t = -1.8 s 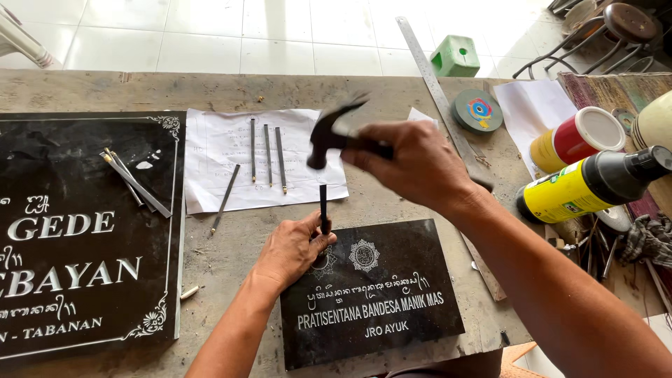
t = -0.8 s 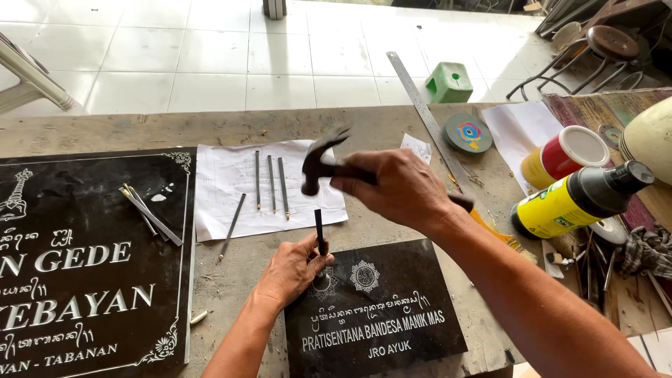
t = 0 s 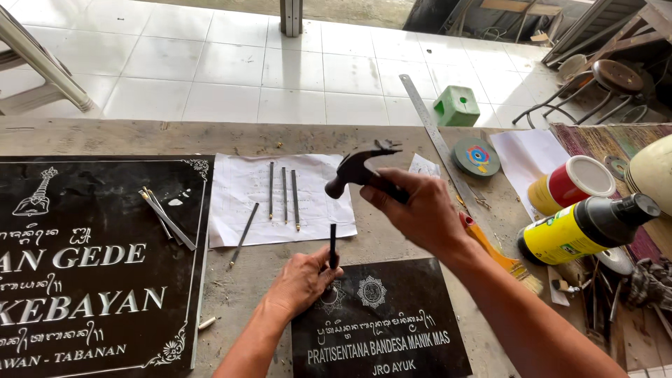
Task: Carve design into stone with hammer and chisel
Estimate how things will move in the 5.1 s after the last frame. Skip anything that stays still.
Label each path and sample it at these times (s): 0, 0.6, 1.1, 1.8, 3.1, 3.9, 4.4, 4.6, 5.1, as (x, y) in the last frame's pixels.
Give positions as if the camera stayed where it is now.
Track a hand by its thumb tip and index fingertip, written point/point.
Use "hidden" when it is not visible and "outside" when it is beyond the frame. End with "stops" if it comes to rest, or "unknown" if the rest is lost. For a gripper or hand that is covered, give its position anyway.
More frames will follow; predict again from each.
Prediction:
claw hammer: (376, 181) (368, 205) (374, 207) (400, 263) (328, 202) (340, 209) (345, 205) (350, 181) (344, 201)
flat dark steel chisel: (333, 248) (335, 250) (339, 252) (249, 230) (325, 248) (332, 253) stops
left hand: (340, 272)/(333, 271) (342, 276)/(335, 269) (343, 279)/(334, 274) (245, 240)/(241, 231) (330, 268)/(321, 267) (334, 272)/(325, 268) stops
right hand: (365, 193)/(369, 192) (359, 216)/(363, 206) (365, 218)/(373, 213) (390, 269)/(398, 280) (325, 208)/(341, 216) (340, 219)/(350, 214) (346, 216)/(356, 213) (354, 196)/(355, 181) (346, 210)/(350, 207)

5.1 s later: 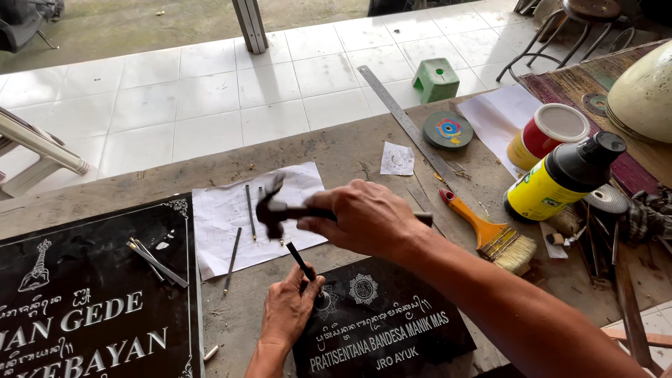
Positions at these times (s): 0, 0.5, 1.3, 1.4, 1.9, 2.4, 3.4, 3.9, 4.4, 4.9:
claw hammer: (299, 213) (387, 236) (400, 248) (401, 249) (374, 247) (281, 202) (286, 207) (291, 218) (310, 220) (408, 256)
flat dark steel chisel: (301, 264) (268, 267) (219, 273) stops
dark steel chisel with pale tip: (273, 214) (273, 214) (277, 213) (267, 215) (286, 275) (293, 262) (295, 266) (294, 268) (274, 262) (227, 248)
left hand: (322, 279)/(314, 276) (302, 276)/(278, 268) (275, 232)/(271, 233) (273, 226)/(261, 221) (315, 285)/(305, 283) (316, 277)/(309, 274) (317, 279)/(312, 276) (318, 280)/(311, 275) (298, 272)/(297, 267) (236, 261)/(237, 261)
right hand: (300, 222)/(309, 217) (381, 248)/(383, 253) (393, 260)/(404, 271) (394, 260)/(402, 270) (369, 259)/(377, 266) (278, 217)/(288, 209) (286, 218)/(293, 211) (290, 230)/(306, 223) (313, 234)/(316, 226) (401, 271)/(405, 276)

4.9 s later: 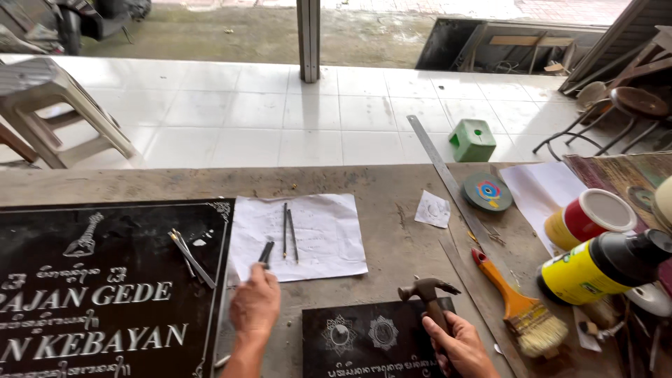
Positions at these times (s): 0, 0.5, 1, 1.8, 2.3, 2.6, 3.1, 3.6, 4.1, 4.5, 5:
claw hammer: (433, 306) (427, 305) (428, 306) (427, 305) (379, 272) (367, 221) (367, 217) (360, 223) (360, 229) (365, 237) (364, 236)
flat dark steel chisel: (257, 280) (257, 280) (264, 265) (290, 263) (332, 282) stops
dark steel chisel with pale tip: (265, 257) (285, 274) stops
left hand: (265, 272)/(264, 272) (232, 264)/(229, 273) (260, 283)/(248, 279) (309, 280)/(301, 274) (343, 307)/(339, 299) (346, 309)/(340, 302) (347, 308)/(336, 305) (347, 309)/(336, 307) (347, 307)/(337, 301) (350, 309)/(339, 304) (346, 307)/(340, 297)
right hand: (424, 320)/(426, 326) (421, 319)/(417, 315) (422, 319)/(418, 320) (418, 315)/(430, 332) (376, 289)/(380, 281) (359, 234)/(362, 232) (361, 230)/(365, 229) (358, 239)/(359, 232) (361, 245)/(358, 235) (365, 251)/(368, 244) (363, 249)/(362, 232)

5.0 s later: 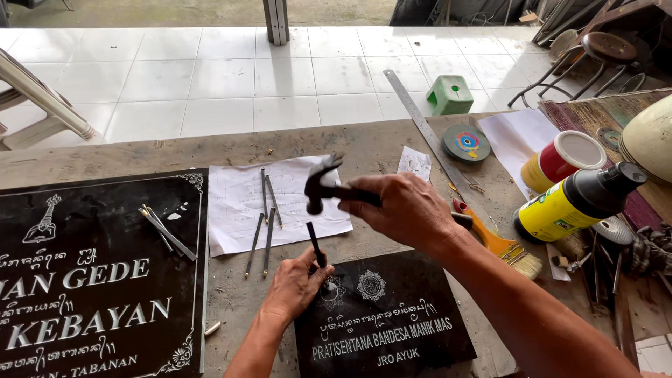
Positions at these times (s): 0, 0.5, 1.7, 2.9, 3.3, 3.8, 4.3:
claw hammer: (344, 193) (347, 199) (456, 224) (391, 206) (406, 183) (352, 216) (302, 209)
flat dark steel chisel: (316, 246) (320, 246) (373, 244) (350, 237) (394, 234) (277, 251) (312, 249)
left hand: (332, 268)/(326, 259) (334, 270)/(327, 266) (370, 248)/(365, 264) (347, 242)/(349, 259) (391, 247)/(389, 228) (305, 261)/(302, 259) (330, 263)/(322, 260)
right hand: (343, 206)/(342, 190) (342, 209)/(344, 201) (452, 235)/(446, 224) (385, 221)/(386, 210) (397, 189)/(393, 187) (346, 233)/(347, 217) (300, 222)/(300, 203)

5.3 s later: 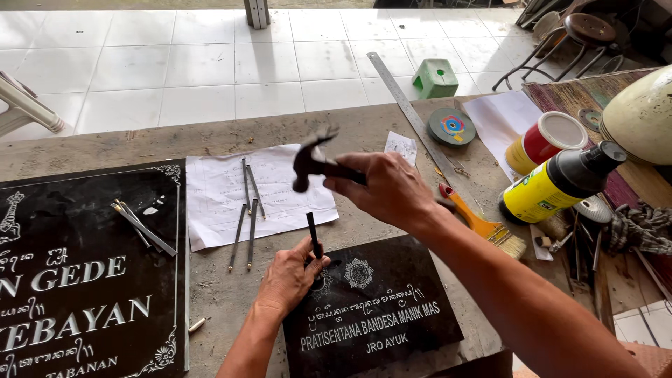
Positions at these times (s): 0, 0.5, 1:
claw hammer: (331, 169) (343, 166) (357, 176)
right hand: (328, 183)/(328, 173) (340, 181)/(342, 177) (355, 188)/(357, 186)

